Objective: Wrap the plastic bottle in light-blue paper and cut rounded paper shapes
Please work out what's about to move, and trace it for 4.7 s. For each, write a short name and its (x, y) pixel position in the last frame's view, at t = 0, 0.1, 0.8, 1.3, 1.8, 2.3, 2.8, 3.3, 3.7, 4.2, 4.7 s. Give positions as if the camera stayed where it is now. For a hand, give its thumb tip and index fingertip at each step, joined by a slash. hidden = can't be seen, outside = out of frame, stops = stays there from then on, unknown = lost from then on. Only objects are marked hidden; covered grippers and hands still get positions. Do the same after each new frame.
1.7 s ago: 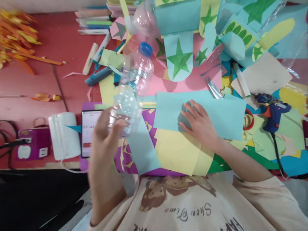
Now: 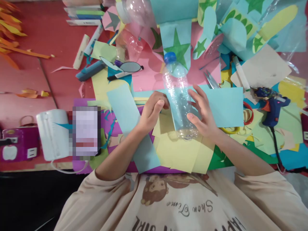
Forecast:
clear plastic bottle with blue cap: (179, 98) (179, 98) (178, 94) (177, 91) (175, 89) (176, 91) (176, 91) stops
light-blue paper strip: (205, 109) (205, 109) (205, 107) (202, 103) (203, 105) (203, 107) (203, 106) (202, 106) (198, 105) (195, 107) (189, 107)
left hand: (165, 100)/(166, 107) (167, 101)/(167, 96) (168, 105)/(168, 83) (169, 110)/(172, 88) (167, 110)/(168, 86) (169, 113)/(170, 87) (171, 115)/(168, 84) (173, 116)/(165, 84) (175, 116)/(170, 86) (171, 112)/(171, 87) (167, 108)/(159, 81)
right hand: (187, 115)/(188, 90) (188, 115)/(187, 91) (183, 118)/(190, 87) (182, 119)/(189, 89) (185, 114)/(188, 89) (182, 118)/(187, 90) (183, 116)/(185, 92) (182, 119)/(186, 91) (183, 116)/(186, 91) (185, 117)/(177, 102) (186, 118)/(175, 108)

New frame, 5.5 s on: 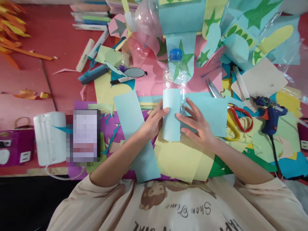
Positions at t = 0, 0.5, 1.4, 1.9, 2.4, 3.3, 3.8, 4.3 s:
clear plastic bottle with blue cap: (174, 96) (173, 97) (171, 97) (170, 95) (167, 98) (171, 103) (171, 104) (171, 98)
light-blue paper strip: (177, 115) (175, 116) (174, 116) (171, 117) (170, 120) (171, 125) (171, 125) (172, 121)
left hand: (169, 107)/(174, 97) (167, 104)/(177, 105) (164, 102)/(176, 102) (162, 102)/(174, 103) (168, 112)/(171, 103) (167, 112)/(173, 104) (165, 108)/(172, 101) (160, 104)/(178, 108)
right hand: (182, 129)/(179, 116) (182, 129)/(180, 116) (182, 128)/(179, 116) (180, 135)/(176, 120) (180, 135)/(183, 111) (180, 133)/(181, 107) (180, 131)/(177, 110) (181, 128)/(178, 108)

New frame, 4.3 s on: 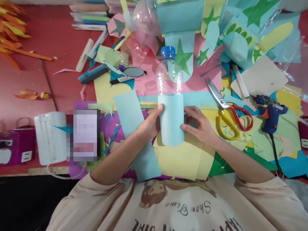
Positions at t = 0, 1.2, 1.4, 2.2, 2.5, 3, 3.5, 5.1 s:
clear plastic bottle with blue cap: (170, 97) (169, 97) (169, 97) (168, 94) (171, 95) (175, 100) (175, 97) (165, 90)
light-blue paper strip: (171, 120) (170, 120) (170, 120) (173, 116) (174, 118) (174, 121) (174, 119) (169, 112)
left hand: (159, 103)/(177, 107) (158, 104)/(172, 105) (161, 109)/(173, 105) (166, 112)/(169, 101) (169, 115)/(171, 103) (174, 117)/(175, 105) (175, 116)/(174, 106) (168, 112)/(164, 102)
right hand: (180, 127)/(178, 107) (181, 127)/(177, 105) (181, 127)/(176, 105) (189, 115)/(195, 98) (189, 116)/(194, 124) (182, 124)/(190, 128) (183, 122)/(189, 126) (277, 123)/(278, 121)

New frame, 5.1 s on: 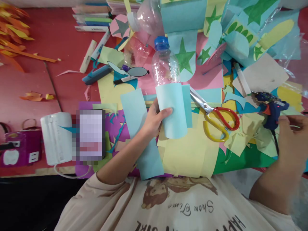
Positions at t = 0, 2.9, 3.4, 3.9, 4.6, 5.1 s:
dark blue hot glue gun: (273, 109) hidden (250, 116) (283, 103) (227, 92) (224, 95)
off-white paper sheet: (262, 75) hidden (235, 88) stops

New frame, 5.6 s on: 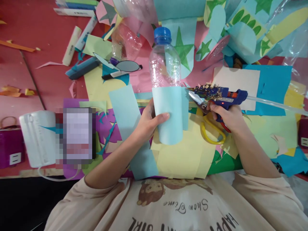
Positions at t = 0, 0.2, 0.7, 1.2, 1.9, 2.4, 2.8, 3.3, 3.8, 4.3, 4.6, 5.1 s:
clear plastic bottle with blue cap: (167, 87) (166, 86) (163, 84) (160, 82) (152, 77) (156, 79) (153, 76) (137, 67) (136, 68) (152, 76) (155, 77) (155, 79)
light-blue paper strip: (170, 115) (169, 114) (167, 111) (164, 109) (160, 104) (162, 106) (160, 105) (150, 96) (150, 96) (159, 104) (162, 106) (162, 106)
dark blue hot glue gun: (222, 98) (222, 99) (218, 101) (215, 103) (214, 106) (215, 103) (211, 108) (208, 112) (208, 111) (212, 107) (214, 105) (256, 89)
left hand: (169, 113)/(166, 101) (168, 113)/(166, 100) (165, 110)/(164, 97) (163, 108)/(161, 96) (156, 103)/(156, 93) (160, 105)/(159, 95) (156, 104)/(156, 94) (144, 95)/(148, 90) (142, 95)/(148, 90) (153, 103)/(156, 94) (156, 104)/(158, 96) (157, 104)/(158, 95)
right hand: (209, 105)/(212, 111) (209, 106)/(212, 110) (206, 107)/(213, 114) (205, 110)/(212, 114) (204, 114)/(205, 113) (204, 111)/(204, 111) (204, 115)/(204, 114) (203, 120)/(203, 117) (203, 119)/(203, 117) (204, 115)/(205, 115) (205, 113)/(206, 114) (250, 91)/(249, 96)

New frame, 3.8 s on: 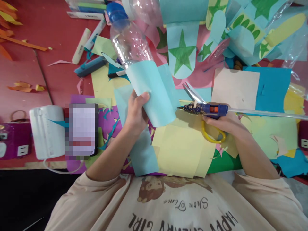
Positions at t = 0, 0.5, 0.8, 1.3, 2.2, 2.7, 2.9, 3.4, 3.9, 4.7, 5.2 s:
clear plastic bottle with blue cap: (141, 66) (155, 74) (159, 76) (158, 77) (160, 79) (166, 84) (168, 85) (172, 90) (168, 91) (178, 96) (180, 98)
light-blue paper strip: (153, 94) (162, 101) (164, 104) (164, 103) (165, 105) (169, 109) (170, 110) (173, 113) (167, 108) (173, 113) (174, 115)
dark blue hot glue gun: (208, 110) (212, 106) (214, 104) (254, 88) (260, 104) stops
left hand: (146, 92)/(151, 88) (156, 100)/(159, 92) (158, 101)/(160, 94) (160, 101)/(160, 93) (160, 101)/(163, 94) (164, 106)/(167, 99) (169, 106)/(168, 99) (172, 109)/(171, 99) (159, 100)/(173, 101) (167, 107)/(181, 108) (178, 118)/(179, 106)
right hand: (203, 118)/(204, 116) (204, 114)/(206, 114) (205, 112)/(206, 113) (249, 91)/(248, 96) (198, 104)/(197, 111) (188, 107)/(195, 118) (187, 109)/(195, 118) (185, 114)/(193, 121) (188, 120)/(180, 114) (188, 122)/(177, 117) (191, 117)/(179, 111)

